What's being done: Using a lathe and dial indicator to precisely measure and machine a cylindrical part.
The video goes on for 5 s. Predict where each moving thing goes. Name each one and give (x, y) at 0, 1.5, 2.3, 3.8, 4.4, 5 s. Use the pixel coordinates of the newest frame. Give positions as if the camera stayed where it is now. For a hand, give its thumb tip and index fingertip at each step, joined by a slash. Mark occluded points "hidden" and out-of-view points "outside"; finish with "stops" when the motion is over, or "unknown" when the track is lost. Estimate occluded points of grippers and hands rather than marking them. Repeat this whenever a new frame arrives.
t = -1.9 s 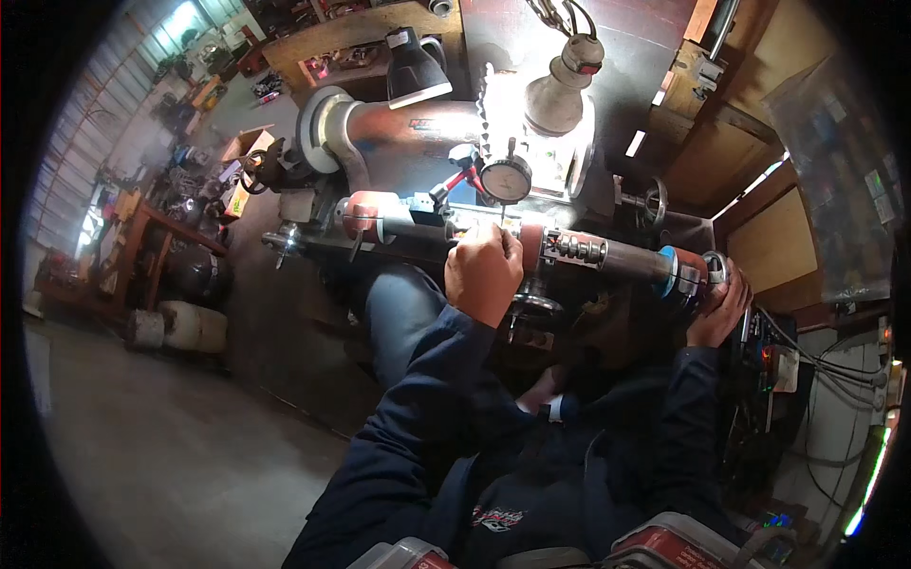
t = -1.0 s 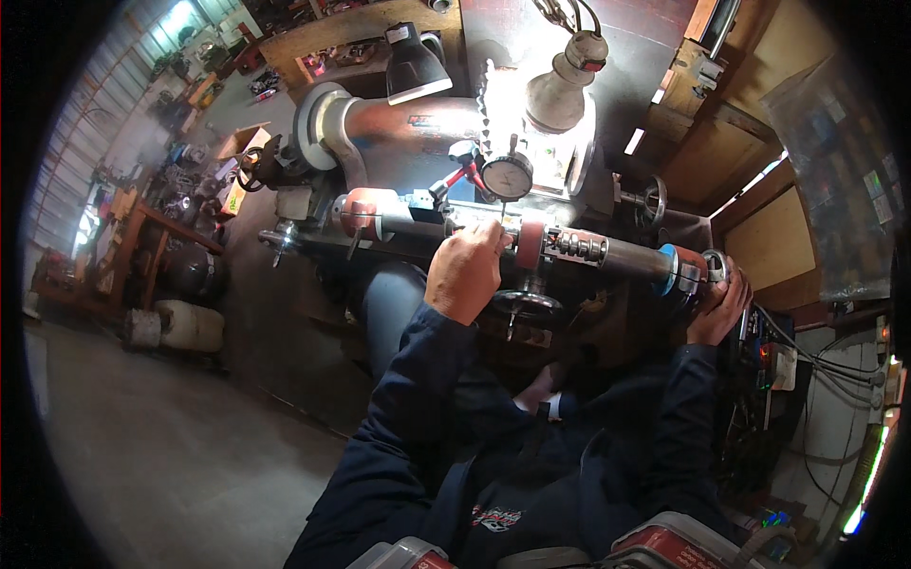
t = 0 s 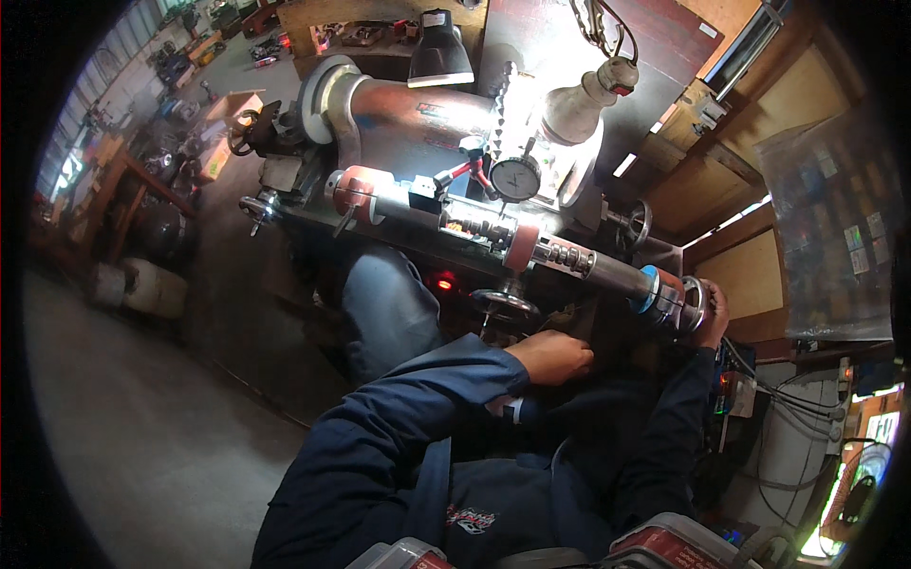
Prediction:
left hand: (581, 371)/(578, 361) (550, 364)/(552, 360) (550, 361)/(551, 358) (550, 358)/(551, 356) (513, 243)/(506, 242) (492, 228)/(489, 227)
right hand: (701, 291)/(700, 283) (707, 285)/(700, 285) (709, 322)/(704, 316) (680, 323)/(680, 316) (696, 302)/(696, 304) (690, 315)/(688, 307)

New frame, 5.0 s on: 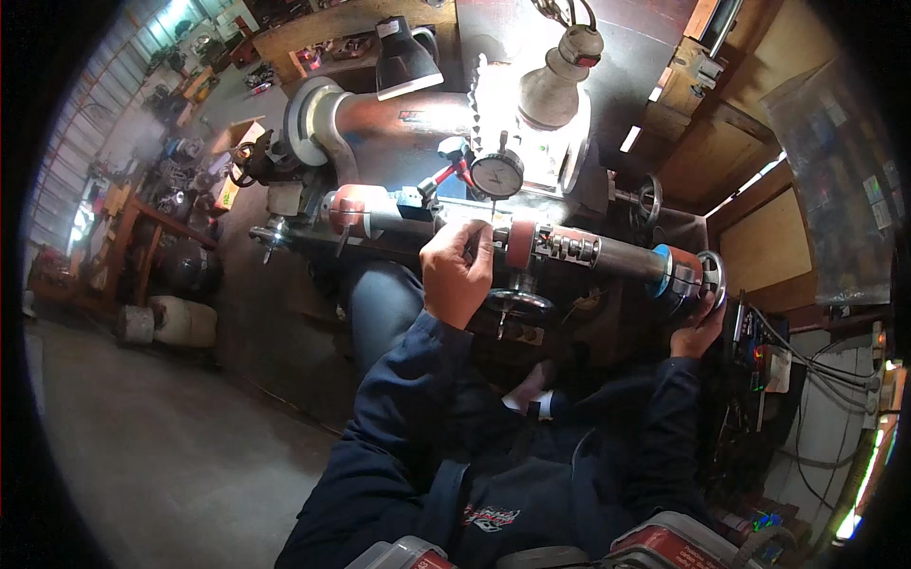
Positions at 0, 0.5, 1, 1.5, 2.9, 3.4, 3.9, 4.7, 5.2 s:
left hand: (488, 227)/(485, 226) (496, 233)/(489, 232) (492, 237)/(487, 233) (491, 235)/(487, 231) (583, 356)/(581, 349) (603, 357)/(596, 357) (575, 357)/(575, 355) stops
right hand: (712, 292)/(711, 283) (712, 294)/(715, 283) (710, 292)/(713, 282) (711, 293)/(714, 281) (732, 272)/(732, 263) (703, 290)/(703, 284) (735, 302)/(733, 296) (717, 263)/(712, 255) (708, 293)/(705, 284)

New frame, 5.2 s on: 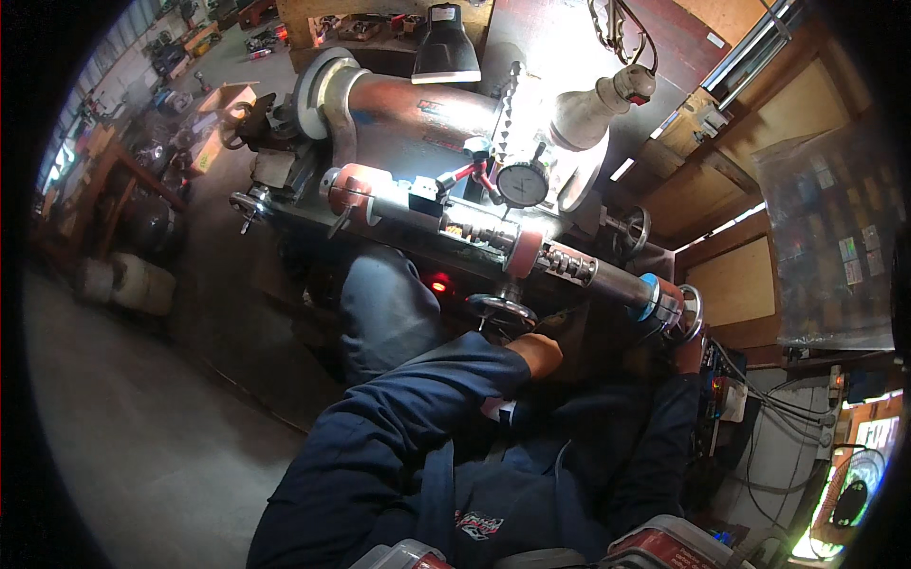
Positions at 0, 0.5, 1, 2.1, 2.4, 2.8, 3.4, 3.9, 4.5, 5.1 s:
left hand: (541, 366)/(542, 364) (569, 377)/(571, 368) (489, 231)/(484, 227) (499, 244)/(489, 248) (499, 248)/(487, 252) (548, 290)/(540, 292) (577, 356)/(569, 346) stops
right hand: (676, 323)/(674, 315) (718, 313)/(703, 309) (693, 322)/(686, 318) (686, 323)/(686, 316) (687, 325)/(683, 315) (676, 311)/(674, 310) (701, 332)/(697, 329) (704, 293)/(695, 293) (686, 338)/(681, 333) (712, 302)/(705, 302)

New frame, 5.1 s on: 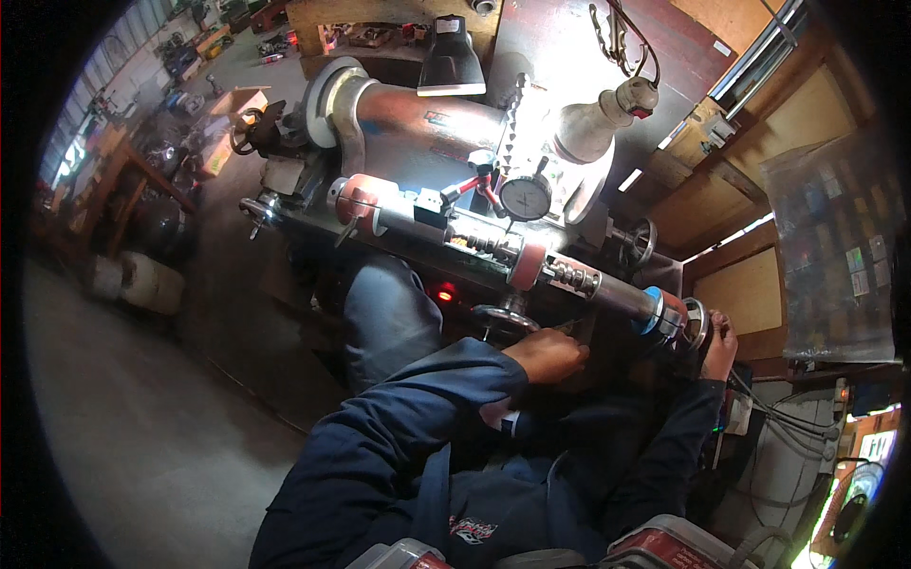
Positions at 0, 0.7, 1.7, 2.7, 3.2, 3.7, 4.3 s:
thin metal hex key: (572, 326) hidden hidden hidden (585, 337) (603, 217) (581, 222)
left hand: (578, 367)/(573, 357) (580, 367)/(576, 357) (575, 366)/(568, 356) (582, 369)/(573, 358) (591, 342)/(592, 340) (483, 254)/(479, 261) (496, 251)/(491, 252)
right hand: (716, 314)/(709, 314) (696, 313)/(691, 308) (718, 331)/(709, 327) (687, 316)/(682, 312) (594, 354)/(598, 326) (611, 226)/(604, 208) (612, 192)/(610, 178)

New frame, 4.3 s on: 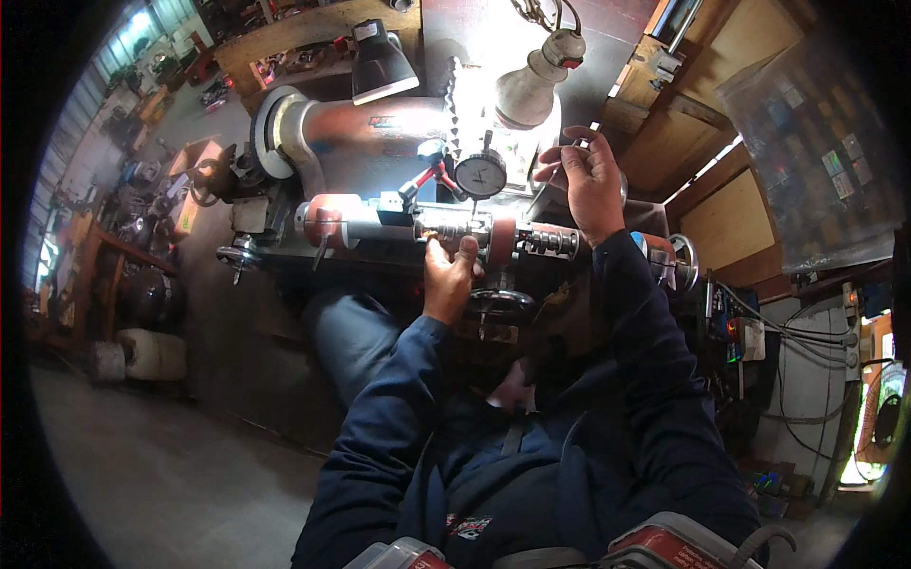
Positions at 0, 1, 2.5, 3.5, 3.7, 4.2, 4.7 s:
thin metal hex key: (545, 186) (547, 219) (541, 223) (569, 207) (582, 215) (584, 221) (561, 214)
left hand: (469, 234)/(465, 237) (455, 230)/(456, 242) (477, 251)/(466, 208) (477, 252)/(480, 268) (482, 251)/(481, 259) (471, 237)/(463, 236) (448, 238)/(457, 257)
right hand: (569, 149)/(563, 136) (568, 201)/(565, 185) (554, 215)/(568, 206) (576, 202)/(576, 198) (627, 196)/(623, 183) (616, 195)/(614, 181) (591, 176)/(589, 156)

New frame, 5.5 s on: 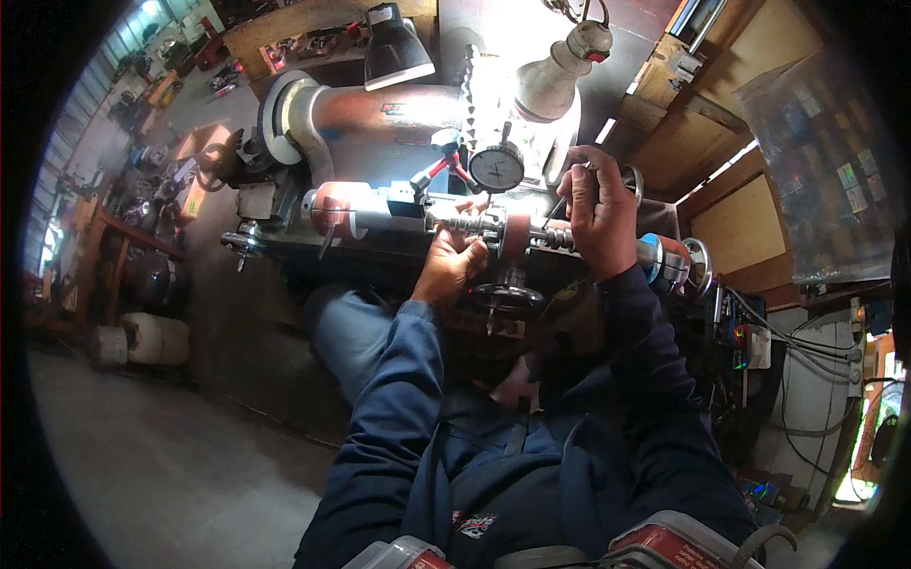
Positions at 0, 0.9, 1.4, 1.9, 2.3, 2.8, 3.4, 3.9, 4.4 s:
left hand: (485, 240)/(473, 204) (485, 240)/(474, 210) (485, 239)/(475, 219) (485, 239)/(473, 216) (487, 239)/(477, 220) (489, 239)/(475, 224) (485, 238)/(479, 210) (480, 224)/(464, 239) (468, 226)/(466, 230)
right hand: (578, 173)/(572, 156) (564, 144)/(556, 151) (578, 134)/(553, 142) (565, 148)/(578, 155) (564, 144)/(586, 164) (562, 142)/(581, 168) (656, 156)/(637, 148) (700, 283)/(695, 280) (720, 280)/(713, 275)

